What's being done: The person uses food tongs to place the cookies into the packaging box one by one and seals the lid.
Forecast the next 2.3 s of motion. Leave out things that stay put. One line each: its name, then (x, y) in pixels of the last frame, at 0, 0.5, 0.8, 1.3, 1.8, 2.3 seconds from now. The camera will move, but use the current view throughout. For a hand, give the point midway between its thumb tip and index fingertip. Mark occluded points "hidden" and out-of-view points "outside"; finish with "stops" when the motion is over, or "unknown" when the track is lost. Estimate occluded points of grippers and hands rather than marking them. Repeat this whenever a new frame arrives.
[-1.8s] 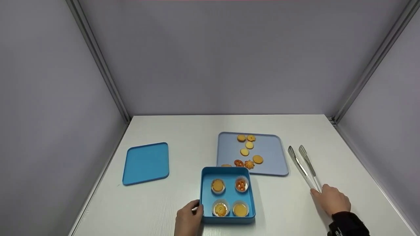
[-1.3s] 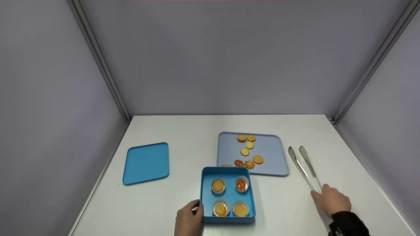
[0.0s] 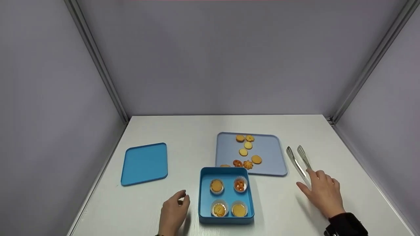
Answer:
blue square lid: (145, 164) (145, 164) (145, 164) (145, 164) (146, 168) (145, 176)
left hand: (186, 193) (159, 185) (156, 184) (152, 182) (148, 189) (147, 188)
right hand: (302, 178) (293, 177) (291, 178) (291, 180) (289, 183) (278, 188)

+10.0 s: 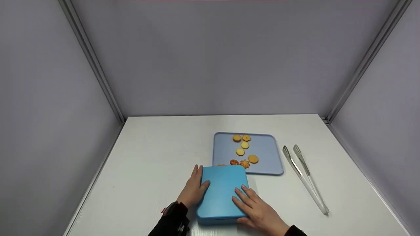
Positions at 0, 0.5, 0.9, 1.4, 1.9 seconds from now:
left hand: (204, 174) (218, 215) (217, 213) stops
right hand: (234, 210) (239, 210) (244, 208) (243, 209) (246, 210)

